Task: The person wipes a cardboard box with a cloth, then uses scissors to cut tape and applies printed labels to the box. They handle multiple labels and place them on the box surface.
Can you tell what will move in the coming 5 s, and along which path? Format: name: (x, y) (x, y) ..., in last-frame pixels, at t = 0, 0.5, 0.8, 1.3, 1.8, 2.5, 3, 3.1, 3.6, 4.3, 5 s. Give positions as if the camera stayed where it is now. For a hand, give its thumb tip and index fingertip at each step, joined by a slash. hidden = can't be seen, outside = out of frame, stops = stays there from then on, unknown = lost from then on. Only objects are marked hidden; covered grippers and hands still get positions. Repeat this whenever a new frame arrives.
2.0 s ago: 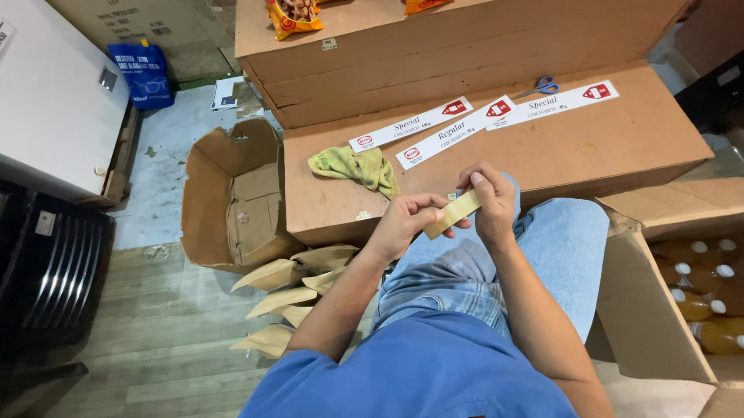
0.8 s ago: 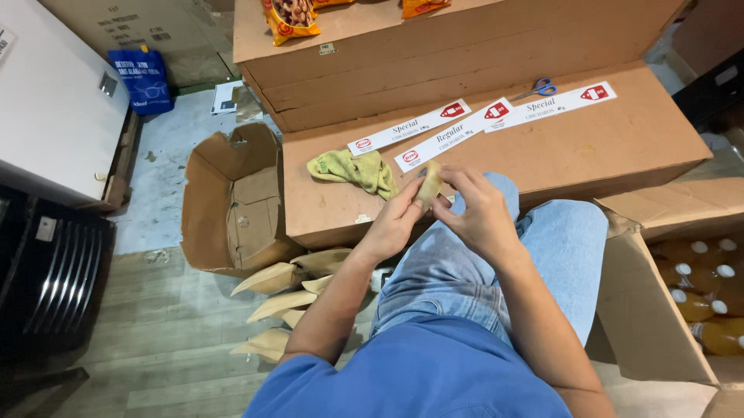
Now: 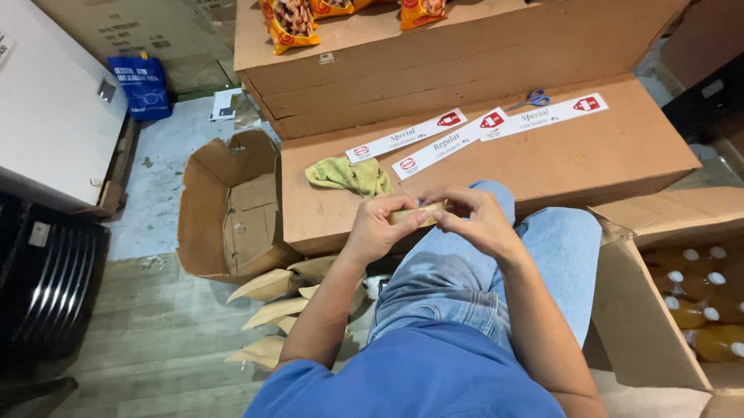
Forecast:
left hand: (428, 221)/(424, 225) (417, 218)/(414, 223) (427, 218)/(420, 223) (417, 202)/(417, 218) (412, 198)/(407, 215) (410, 198)/(407, 213) (422, 204)/(414, 215) (419, 201)/(413, 213) (422, 202)/(425, 207) (422, 207)/(422, 216) (422, 209)/(422, 217)
right hand: (435, 219)/(424, 208) (439, 217)/(429, 211) (434, 213)/(425, 206) (439, 208)/(432, 202) (446, 211)/(430, 203) (441, 211)/(430, 210) (448, 210)/(432, 201) (446, 211)/(431, 200) (447, 209)/(434, 203) (443, 211)/(432, 201) (441, 210)/(430, 201)

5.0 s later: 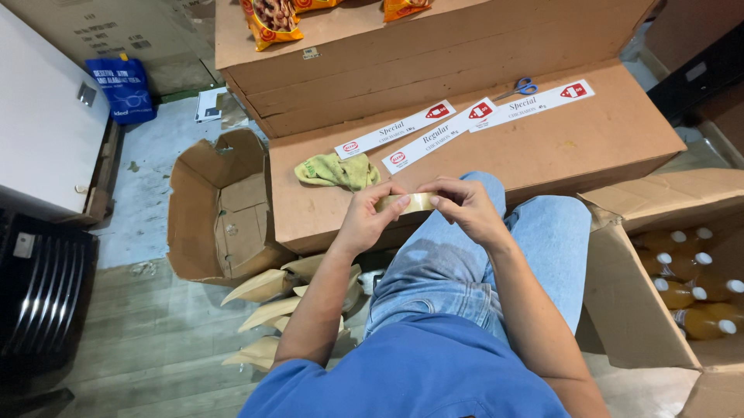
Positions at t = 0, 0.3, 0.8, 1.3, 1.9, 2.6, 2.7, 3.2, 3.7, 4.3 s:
roll of clear tape: (413, 203) (420, 198) (417, 202) (427, 202) (439, 201) (434, 202) (434, 204) stops
left hand: (412, 206)/(413, 214) (413, 205)/(423, 203) (424, 207)/(421, 199) (423, 210)/(433, 204) (440, 210)/(452, 194) (436, 209)/(449, 197) (435, 209)/(448, 197) (432, 208)/(448, 200) stops
right hand: (431, 206)/(420, 197) (433, 193)/(423, 191) (423, 200)/(422, 197) (422, 198)/(426, 197) (444, 186)/(442, 182) (444, 186)/(442, 189) (443, 188)/(442, 189) (444, 185)/(442, 192) (438, 189)/(437, 197) (436, 187)/(435, 191)

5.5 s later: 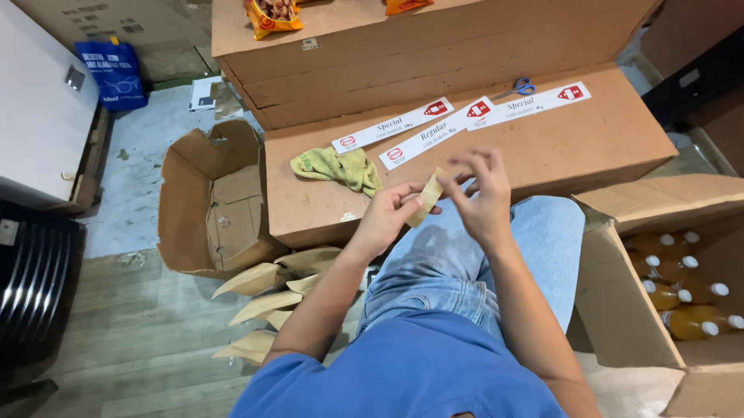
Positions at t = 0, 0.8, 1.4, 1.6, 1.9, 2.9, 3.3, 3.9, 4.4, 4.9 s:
roll of clear tape: (427, 197) (394, 171) (422, 194) (432, 182) (430, 189) (417, 200) (418, 194) (424, 185) (462, 148) (446, 149)
left hand: (430, 204)/(440, 189) (424, 202)/(418, 176) (410, 197)/(426, 189) (408, 176)/(414, 165) (414, 181)/(412, 176) (404, 183)/(401, 185) (393, 181)/(398, 194) (394, 155)/(384, 157) (406, 113)/(396, 112) (425, 96)/(419, 91)
right hand: (439, 182)/(448, 166) (434, 186)/(432, 189) (439, 199)/(434, 175) (432, 201)/(436, 191) (424, 207)/(432, 190) (409, 217)/(420, 202) (413, 210)/(416, 194) (423, 202)/(425, 192) (456, 167)/(468, 154) (438, 140)/(436, 142)

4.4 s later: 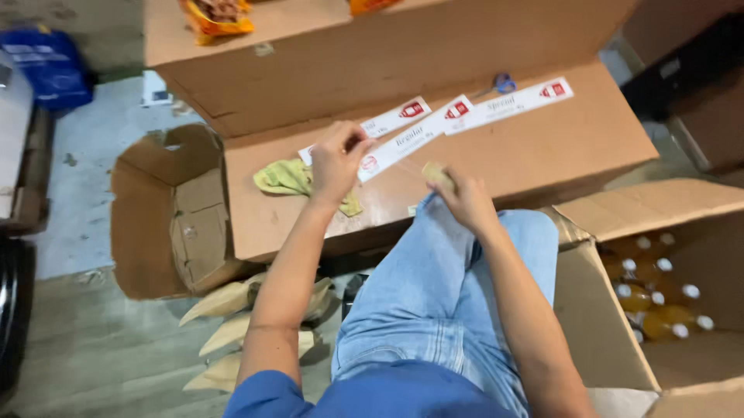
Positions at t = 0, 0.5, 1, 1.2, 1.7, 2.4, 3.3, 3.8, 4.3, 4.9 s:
roll of clear tape: (438, 178) (421, 187) (411, 174) (418, 165) (426, 180) (454, 193) (404, 204) (392, 200) (385, 182) (385, 182)
blue-handled scissors: (498, 86) (498, 86) (498, 86) (494, 96) (495, 103) (457, 184) (432, 194) (421, 196) (412, 182) (423, 181)
left hand: (376, 150)/(364, 151) (398, 121)/(391, 116) (425, 125)/(422, 124) (424, 124)/(420, 127) (431, 128)/(436, 130) (425, 130)/(426, 134) (408, 161)/(405, 154) (408, 145)/(401, 145) (392, 137)/(381, 134) (362, 179)/(357, 179)
right hand: (432, 199)/(445, 183) (414, 162)/(411, 163) (500, 101)/(498, 94) (511, 104)/(502, 86) (512, 101)/(507, 99) (472, 197)/(469, 168) (445, 200)/(444, 180) (435, 197)/(432, 186) (415, 170)/(409, 164) (408, 201)/(411, 195)

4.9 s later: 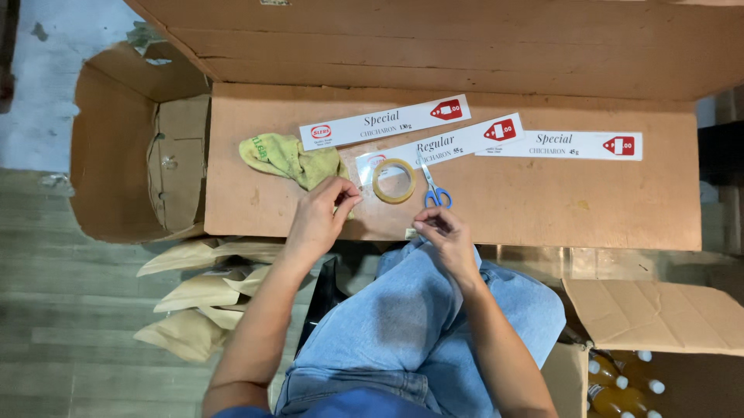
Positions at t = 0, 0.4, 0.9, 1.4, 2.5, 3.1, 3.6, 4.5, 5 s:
Regular chicharon 55g label: (438, 149) (438, 149) (438, 149) (438, 149) (445, 174) (450, 175) stops
Special chicharon 45g label: (558, 145) (558, 145) (558, 145) (558, 145) (579, 155) (589, 156) stops
cut strip of clear tape: (388, 216) (418, 218) (471, 191) (486, 189) (534, 190) (545, 197) stops
left hand: (364, 205)/(357, 203) (390, 209)/(386, 205) (456, 183)/(449, 179) (469, 178)/(460, 176) (518, 186)/(513, 183) (532, 190)/(525, 189) (534, 191)/(526, 191) (533, 190)/(526, 189) (525, 190)/(528, 177)
right hand: (413, 231)/(418, 223) (447, 227)/(449, 216) (495, 214)/(495, 207) (508, 198)/(509, 194) (550, 201)/(551, 200) (563, 200)/(569, 200) stops

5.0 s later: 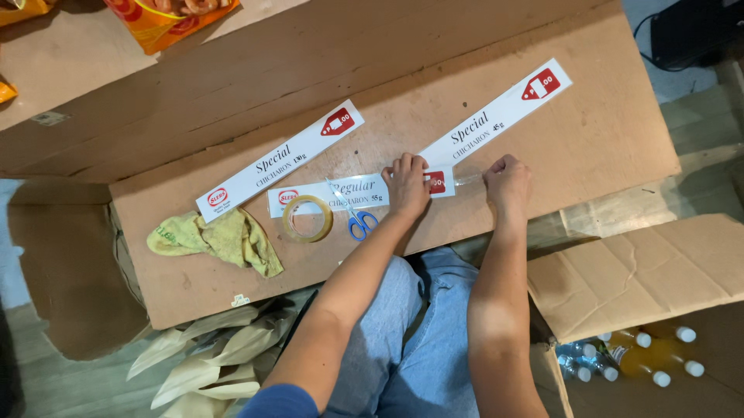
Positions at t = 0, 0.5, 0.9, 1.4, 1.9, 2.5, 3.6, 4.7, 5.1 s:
blue-handled scissors: (355, 216) (355, 216) (355, 216) (355, 216) (355, 216) hidden (483, 207) (506, 201) (506, 201)
cut strip of clear tape: (458, 181) (456, 180) (460, 181) (461, 178) (476, 177) (462, 175) (464, 176) hidden hidden
left hand: (436, 183)/(431, 170) (415, 186)/(432, 173) (433, 199)/(444, 181) (435, 202)/(443, 179) (499, 173)/(514, 160) (499, 181)/(502, 174) (503, 166)/(504, 165) (275, 206)/(275, 203) (272, 203)/(274, 206)
right hand: (486, 178)/(491, 175) (489, 179)/(492, 174) (495, 178)/(493, 177) (499, 177)/(498, 168) (498, 166)/(506, 154) (369, 216)/(375, 210) (470, 233)/(498, 233) (450, 204)/(454, 194) (417, 190)/(420, 182)

